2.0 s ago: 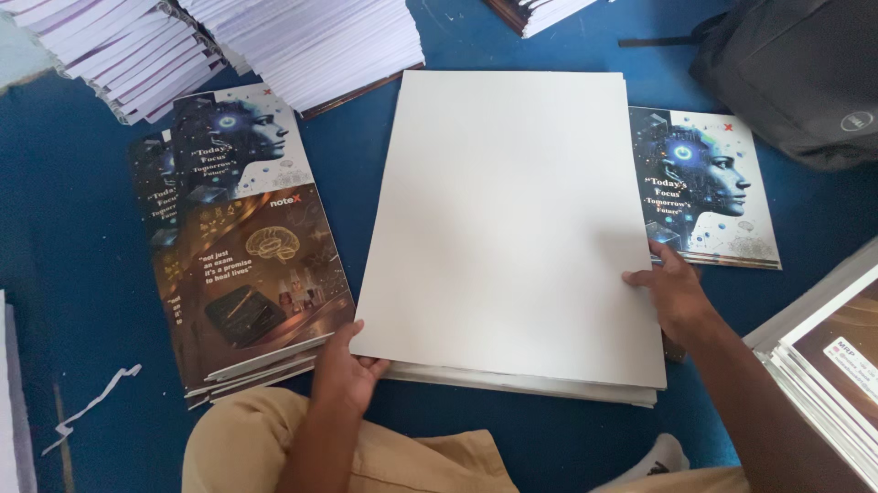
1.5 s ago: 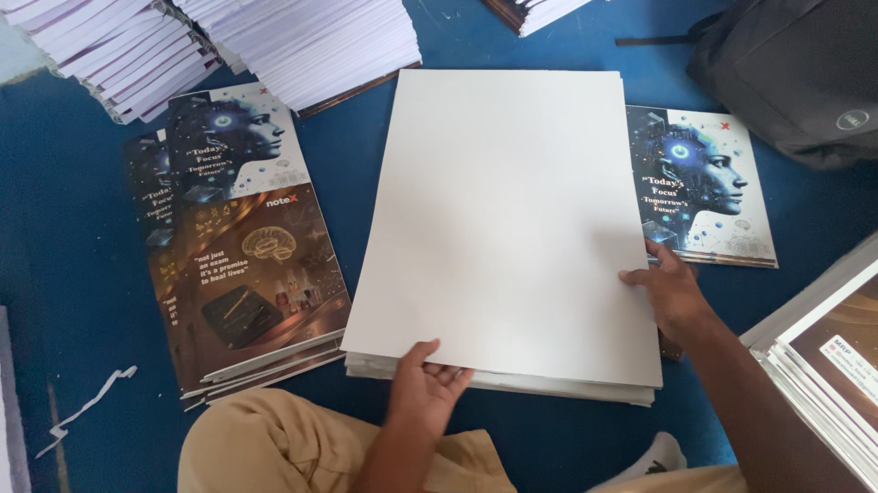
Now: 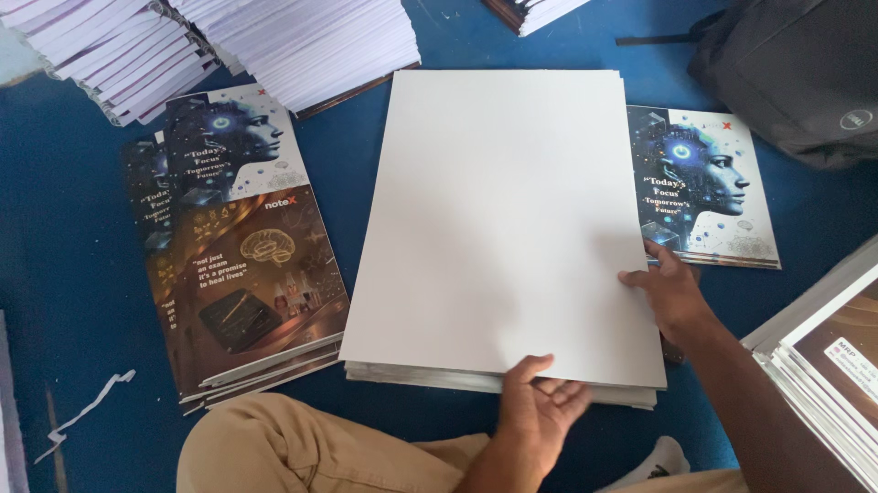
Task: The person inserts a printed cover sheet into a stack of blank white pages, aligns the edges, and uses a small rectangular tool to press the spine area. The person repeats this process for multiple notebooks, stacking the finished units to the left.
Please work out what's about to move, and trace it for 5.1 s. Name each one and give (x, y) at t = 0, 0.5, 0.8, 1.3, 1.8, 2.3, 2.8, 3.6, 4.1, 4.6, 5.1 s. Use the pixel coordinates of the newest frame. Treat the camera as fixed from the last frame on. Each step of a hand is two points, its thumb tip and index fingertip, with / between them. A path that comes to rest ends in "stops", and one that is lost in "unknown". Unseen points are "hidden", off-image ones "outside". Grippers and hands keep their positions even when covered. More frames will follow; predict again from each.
printed cover sheet with white reverse: (505, 223) (503, 223) (507, 223) (508, 218) (507, 222) (512, 223) (524, 220) (554, 216) (562, 213) (561, 213) (552, 209)
left hand: (550, 359)/(550, 369) (574, 359)/(590, 362) (586, 361)/(608, 375) (580, 357)/(602, 366) (434, 341)/(440, 336) (347, 309)/(347, 306) (383, 294)/(373, 283) (408, 288)/(399, 268) (418, 288)/(410, 263) (425, 289)/(418, 262) (429, 286)/(420, 259)
right hand: (621, 276)/(640, 248) (619, 275)/(636, 247) (620, 276)/(637, 248) (623, 273)/(640, 243) (626, 274)/(642, 238) (633, 272)/(650, 237) (645, 267)/(671, 242) (701, 229)/(705, 227) (706, 210)/(694, 216) (677, 227)/(658, 203) (659, 221)/(650, 192)

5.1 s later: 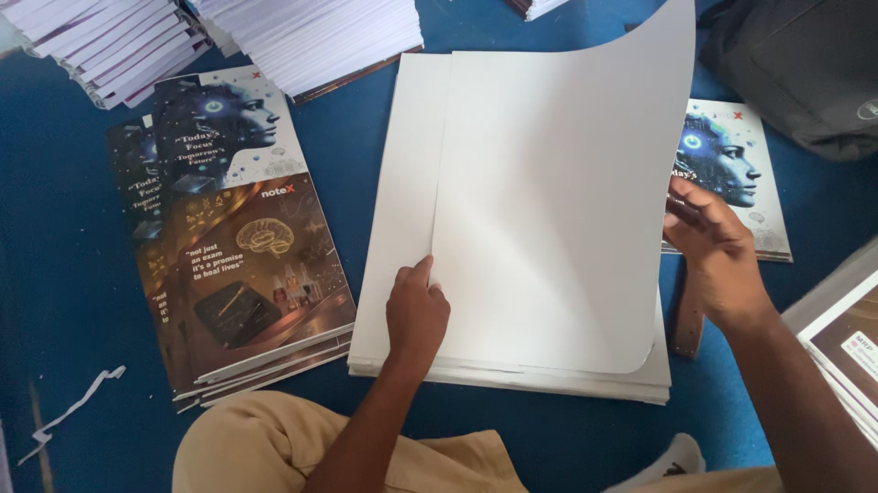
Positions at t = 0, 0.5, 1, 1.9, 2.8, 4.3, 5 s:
printed cover sheet with white reverse: (565, 208) (556, 208) (558, 207) (541, 202) (524, 194) (511, 194) (507, 193)
left hand: (436, 286)/(426, 257) (439, 286)/(425, 259) (444, 281)/(430, 260) (443, 273)/(434, 251) (460, 235)/(431, 241) (462, 246)/(432, 240) (450, 245)/(435, 237)
right hand: (676, 222)/(667, 192) (639, 221)/(672, 185) (599, 225)/(632, 174) (542, 247)/(573, 183) (502, 240)/(528, 184) (537, 211)/(551, 168) (519, 212)/(538, 172)

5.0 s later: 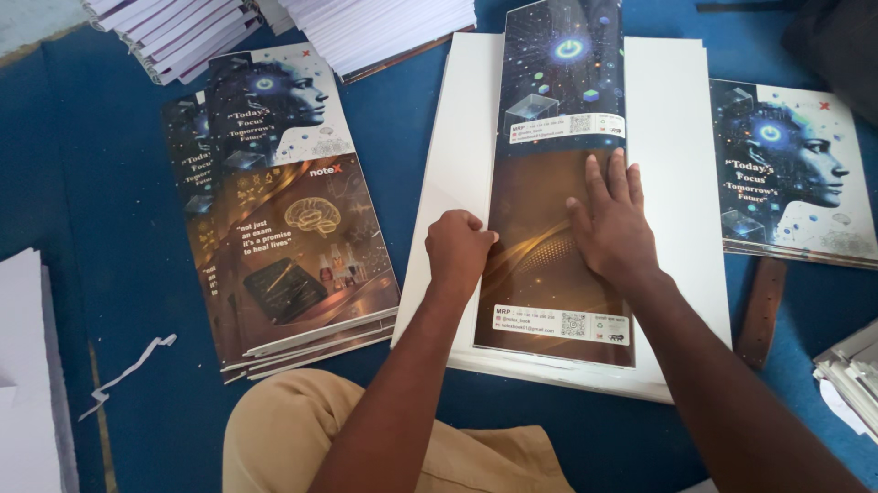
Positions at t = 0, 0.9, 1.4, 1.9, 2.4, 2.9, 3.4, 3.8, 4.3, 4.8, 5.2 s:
left hand: (495, 235)/(479, 227) (490, 237)/(479, 228) (489, 238)/(479, 227) (491, 242)/(489, 199) (528, 226)/(517, 197) (539, 205)/(530, 172) (554, 216)/(533, 177) (558, 214)/(538, 165) (559, 215)/(537, 168) (559, 219)/(537, 170) (584, 240)/(538, 168)
right hand: (571, 203)/(594, 160) (564, 208)/(587, 163) (562, 209)/(584, 165) (563, 211)/(582, 168) (565, 209)/(582, 167) (561, 215)/(581, 174) (561, 220)/(593, 171) (560, 215)/(601, 171) (563, 209)/(608, 169) (564, 208)/(605, 171) (591, 197)/(603, 176)

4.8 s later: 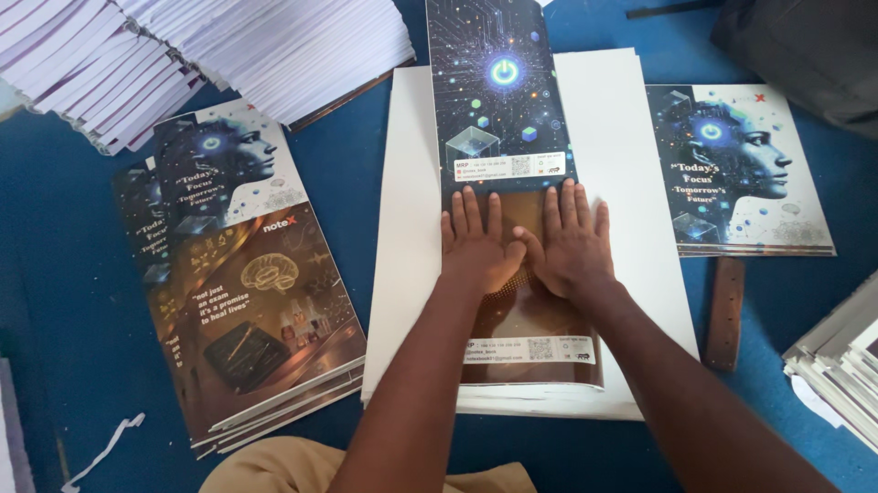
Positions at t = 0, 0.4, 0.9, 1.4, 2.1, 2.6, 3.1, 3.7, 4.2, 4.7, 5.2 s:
flat brown wooden creasing tool: (724, 314) (724, 314) (724, 314) (724, 314) (728, 262) (580, 231) (577, 254) (576, 235) (578, 201) (579, 178) (577, 159)
left hand: (516, 241)/(491, 193) (543, 260)/(491, 192) (545, 261)/(493, 194) (544, 261)/(492, 194) (546, 261)/(493, 196) (543, 262)/(491, 195) (546, 268)/(491, 199) stops
right hand: (520, 230)/(556, 187) (545, 215)/(557, 191) (651, 247)/(661, 244) (704, 302)/(740, 306) (729, 237)/(728, 231) (593, 235)/(579, 223) (594, 269)/(575, 246) (597, 249)/(577, 230) (598, 210)/(580, 199) (602, 187)/(581, 176) (601, 171)/(585, 161)

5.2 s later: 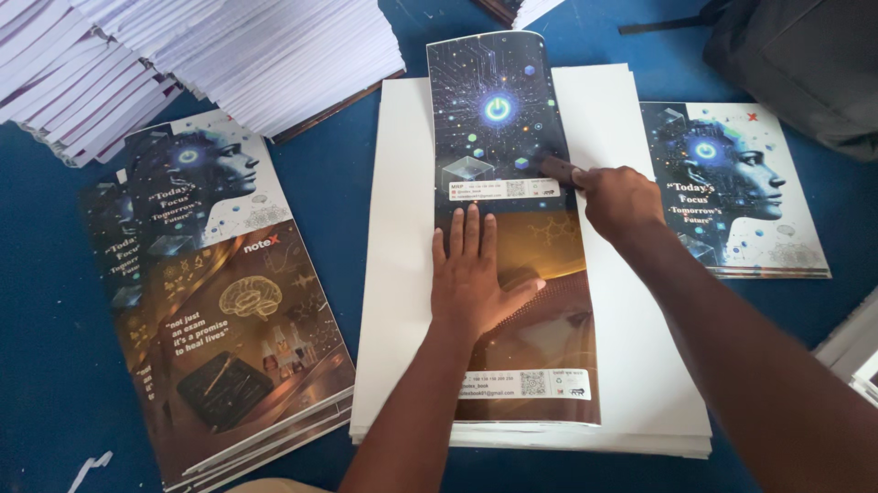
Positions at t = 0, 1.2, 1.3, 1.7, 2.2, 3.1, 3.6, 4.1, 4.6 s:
flat brown wooden creasing tool: (571, 175) (561, 135) (561, 132) (557, 119) (554, 106) (558, 87) (553, 122) (558, 144) (564, 165)
left hand: (541, 284)/(486, 215) (539, 285)/(485, 214) (539, 285)/(485, 216) (538, 288)/(484, 217) (536, 289)/(483, 220) (520, 267)/(485, 219) stops
right hand: (591, 186)/(575, 176) (580, 147)/(568, 135) (579, 145)/(568, 133) (576, 131)/(563, 121) (576, 117)/(562, 111) (581, 106)/(566, 90) (567, 138)/(569, 127) (572, 159)/(570, 150) (581, 166)/(577, 160)

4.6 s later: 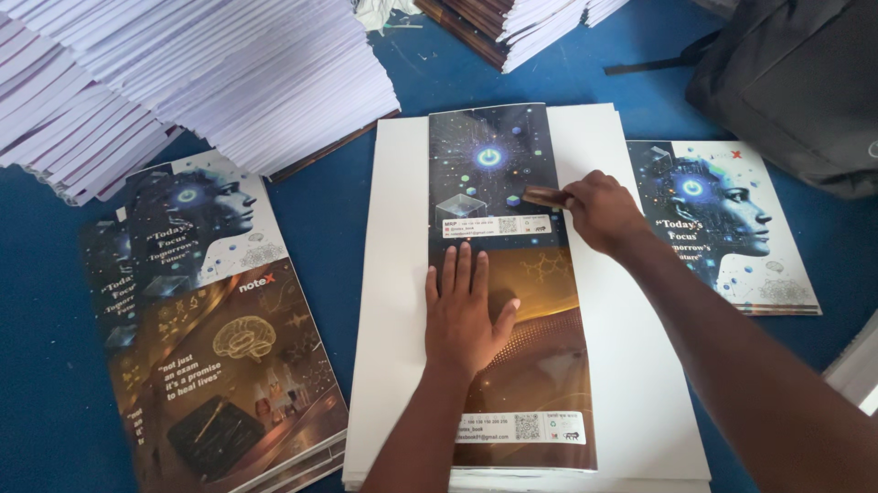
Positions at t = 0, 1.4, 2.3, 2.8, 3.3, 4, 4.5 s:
flat brown wooden creasing tool: (556, 200) (557, 271) (561, 335) (564, 361) (567, 397) (571, 435) (582, 432)
right hand: (572, 201)/(567, 194) (567, 280)/(555, 255) (577, 341)/(557, 313) (582, 370)/(553, 339) (583, 404)/(547, 373) (591, 436)/(556, 415) (601, 433)/(571, 412)

